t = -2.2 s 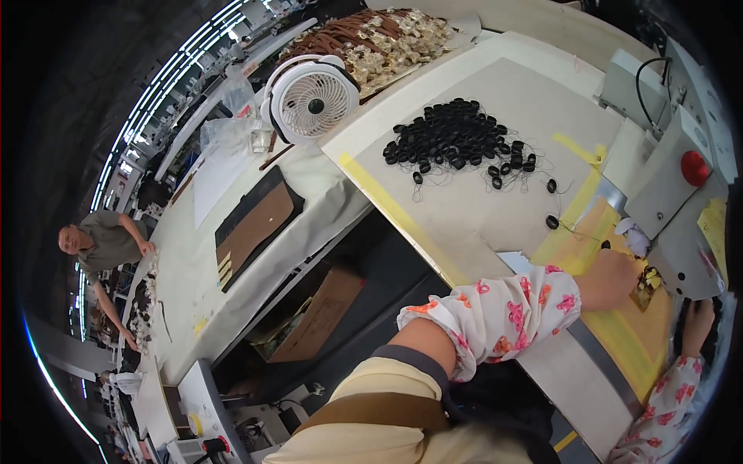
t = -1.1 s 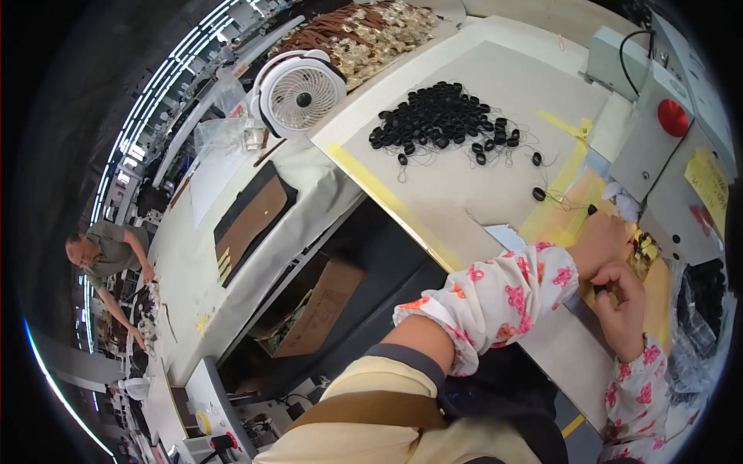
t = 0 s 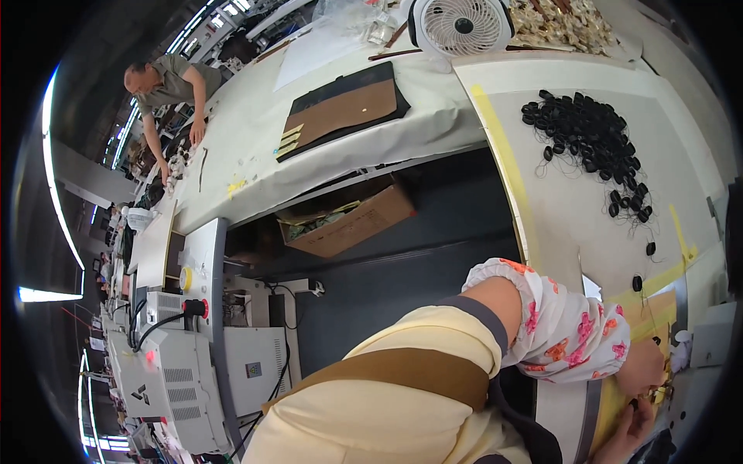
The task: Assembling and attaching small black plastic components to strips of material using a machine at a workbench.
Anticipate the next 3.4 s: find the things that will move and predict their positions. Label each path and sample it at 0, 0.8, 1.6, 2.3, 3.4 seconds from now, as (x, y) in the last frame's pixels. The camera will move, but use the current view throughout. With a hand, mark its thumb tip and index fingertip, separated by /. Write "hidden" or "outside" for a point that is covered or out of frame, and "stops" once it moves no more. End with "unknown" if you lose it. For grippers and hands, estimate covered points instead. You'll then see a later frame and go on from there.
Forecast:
left hand: (635, 392)/(641, 381) (640, 390)/(644, 382) (637, 389)/(636, 375) (625, 412)/(625, 403) (626, 401)/(630, 391)
right hand: (629, 408)/(640, 395) (623, 406)/(632, 403) (626, 400)/(634, 397) (621, 414)/(633, 411) (624, 409)/(631, 410)

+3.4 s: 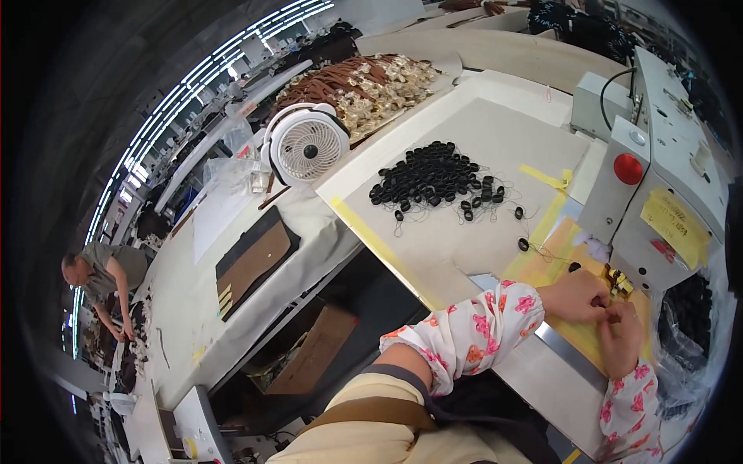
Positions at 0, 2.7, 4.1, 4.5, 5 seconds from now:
left hand: (600, 315)/(598, 307) (606, 305)/(602, 297) (603, 317)/(600, 307) (596, 301)/(596, 291) (603, 290)/(596, 286)

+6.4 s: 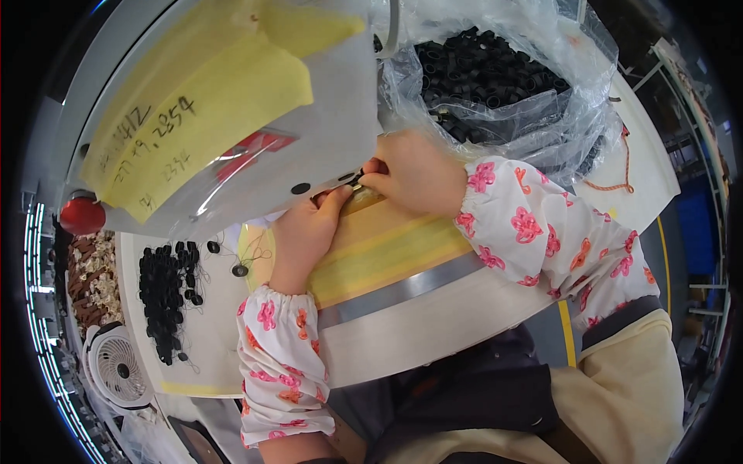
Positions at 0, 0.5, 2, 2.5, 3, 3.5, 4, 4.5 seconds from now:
small black loop: (354, 180) (352, 202) (360, 203) (355, 188) (360, 192) (358, 188) (350, 190) (357, 183)
left hand: (345, 190)/(334, 195) (349, 197)/(342, 195) (355, 208)/(346, 205) (342, 199)/(332, 206) (351, 195)/(341, 197) (354, 193)/(340, 201) (346, 195)/(333, 206) (347, 192)/(336, 208)
right hand: (366, 182)/(369, 167) (384, 175)/(393, 167) (367, 200)/(371, 188) (368, 187)/(372, 179) (373, 185)/(377, 180) (374, 185)/(372, 173) (368, 184)/(373, 176) (368, 181)/(375, 174)

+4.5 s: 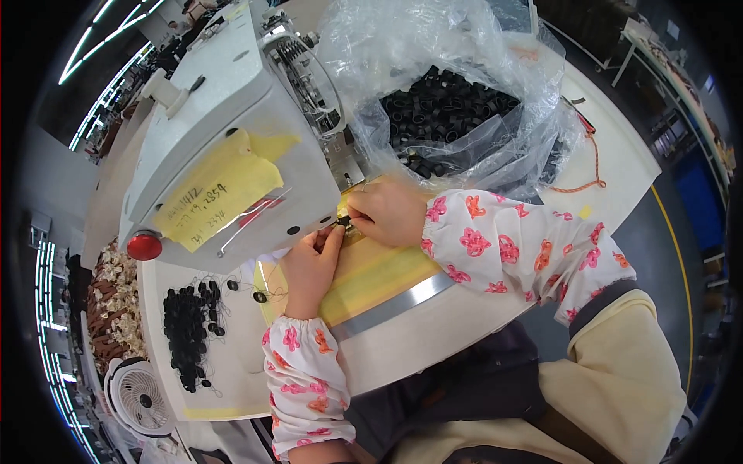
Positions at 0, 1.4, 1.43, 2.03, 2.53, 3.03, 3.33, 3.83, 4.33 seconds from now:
small black loop: (344, 220) hidden hidden (286, 269) (286, 269) hidden hidden hidden hidden
small black loop: hidden (359, 227) (360, 230) (334, 260) (348, 238) (344, 225) stops
left hand: (340, 229)/(333, 243) (330, 237)/(328, 235) (330, 238)/(329, 236) (353, 257)/(349, 260) (349, 246)/(341, 242) (340, 234)/(333, 233) (340, 232)/(332, 235) (338, 230)/(331, 241) (333, 231)/(329, 238)
right hand: (356, 218)/(361, 212) (364, 231)/(365, 220) (365, 235)/(365, 224) (359, 263)/(347, 257) (360, 238)/(358, 228) (354, 222)/(358, 217) (356, 221)/(359, 215) stops

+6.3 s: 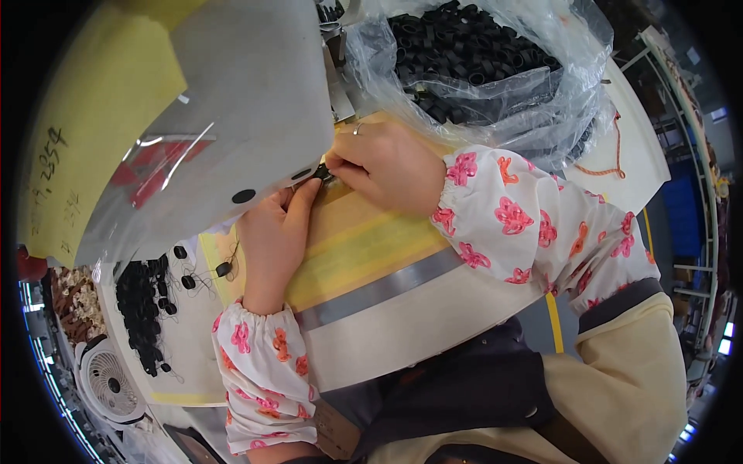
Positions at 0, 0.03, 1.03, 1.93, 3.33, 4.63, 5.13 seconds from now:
left hand: (310, 182)/(303, 185) (311, 183)/(304, 186) (315, 179)/(305, 180) (316, 178)/(306, 185) (328, 175)/(313, 171) (318, 179)/(315, 174) (327, 201)/(322, 199)
right hand: (338, 169)/(339, 160) (339, 169)/(340, 160) (340, 166)/(346, 158) (342, 158)/(348, 149) (438, 31)/(434, 15) (444, 25)/(442, 11) (349, 196)/(336, 181)

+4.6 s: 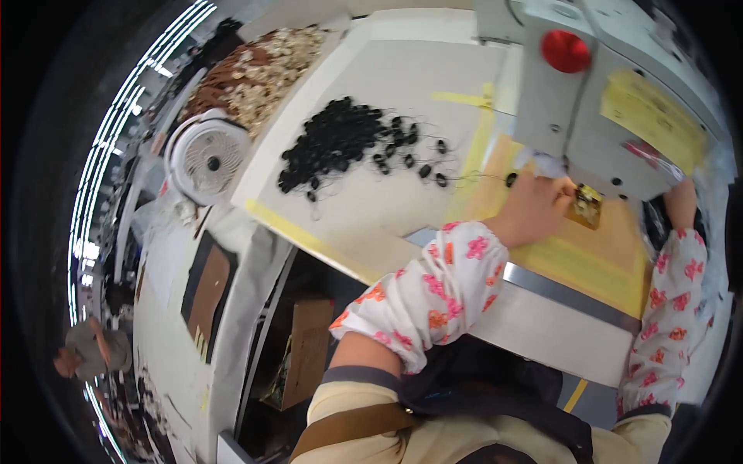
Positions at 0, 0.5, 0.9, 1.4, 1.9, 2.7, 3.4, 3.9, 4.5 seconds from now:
small black loop: hidden (573, 216) (567, 213) (565, 208) (563, 203) (567, 195) (568, 198) (581, 201) hidden
left hand: (561, 198)/(559, 195) (562, 215)/(555, 211) (561, 217)/(559, 207) (562, 223)/(555, 219) (559, 206)/(555, 197) (561, 195)/(548, 191) (558, 199)/(543, 194) (569, 205)/(562, 198) (571, 224)/(568, 223)
right hand: (662, 172)/(665, 161) (576, 223)/(579, 209) (572, 224)/(578, 208) (566, 231)/(571, 219) (570, 211)/(577, 203) (580, 201)/(584, 199) (580, 204)/(584, 195) (592, 207)/(595, 206) (582, 207)/(583, 206)

